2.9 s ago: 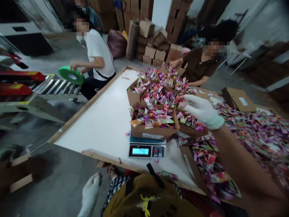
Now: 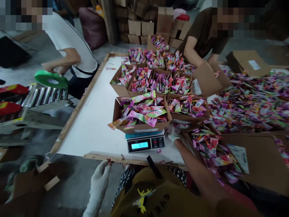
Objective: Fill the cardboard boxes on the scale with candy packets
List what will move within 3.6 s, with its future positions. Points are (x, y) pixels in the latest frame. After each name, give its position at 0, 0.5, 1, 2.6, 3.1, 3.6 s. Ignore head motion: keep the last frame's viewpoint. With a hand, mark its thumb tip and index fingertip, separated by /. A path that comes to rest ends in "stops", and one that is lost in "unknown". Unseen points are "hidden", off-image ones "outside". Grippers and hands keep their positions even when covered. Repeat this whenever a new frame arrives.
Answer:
left hand: (110, 164)/(108, 161) (117, 167)/(116, 164) (120, 167)/(118, 163) (120, 172)/(119, 167) (122, 168)/(121, 163) (114, 168)/(115, 163)

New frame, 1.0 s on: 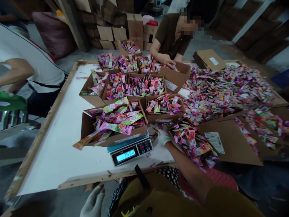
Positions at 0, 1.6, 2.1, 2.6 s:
left hand: (103, 190)/(103, 186) (105, 196)/(104, 190) (107, 191)/(106, 185) (97, 194)/(98, 187)
right hand: (158, 134)/(157, 133) (154, 130)/(155, 128) (163, 129)/(160, 128) (153, 118)/(145, 117)

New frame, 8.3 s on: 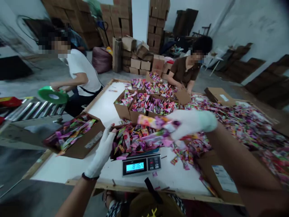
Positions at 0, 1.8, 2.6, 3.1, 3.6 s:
handful of candy packets: (158, 128) (160, 117) hidden hidden hidden
right hand: (171, 141)/(170, 137) (150, 115)/(154, 114) (175, 122)/(172, 120) (179, 164)/(178, 159) (163, 144)/(159, 129)

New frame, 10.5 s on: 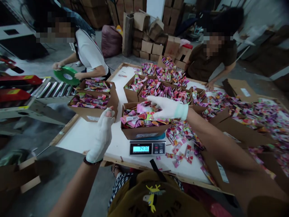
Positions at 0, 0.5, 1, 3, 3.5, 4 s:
left hand: (109, 113)/(112, 108) (101, 138)/(102, 136) (106, 136)/(107, 135) (108, 136)/(109, 134) (108, 135)/(109, 133) (106, 140)/(106, 139)
right hand: (151, 115)/(146, 98) (171, 150)/(176, 135) (190, 134)/(190, 134) (181, 131)/(183, 133) (174, 111)/(174, 108) (176, 134)/(177, 136)

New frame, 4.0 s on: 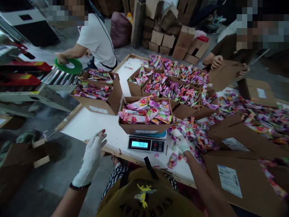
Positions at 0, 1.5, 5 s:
cardboard box of candy packets: (146, 115) (142, 115) (97, 102)
left hand: (103, 133)/(105, 131) (157, 122)/(158, 104) unknown
right hand: (177, 133)/(178, 136) (163, 128)/(159, 112) (188, 123)/(183, 120)

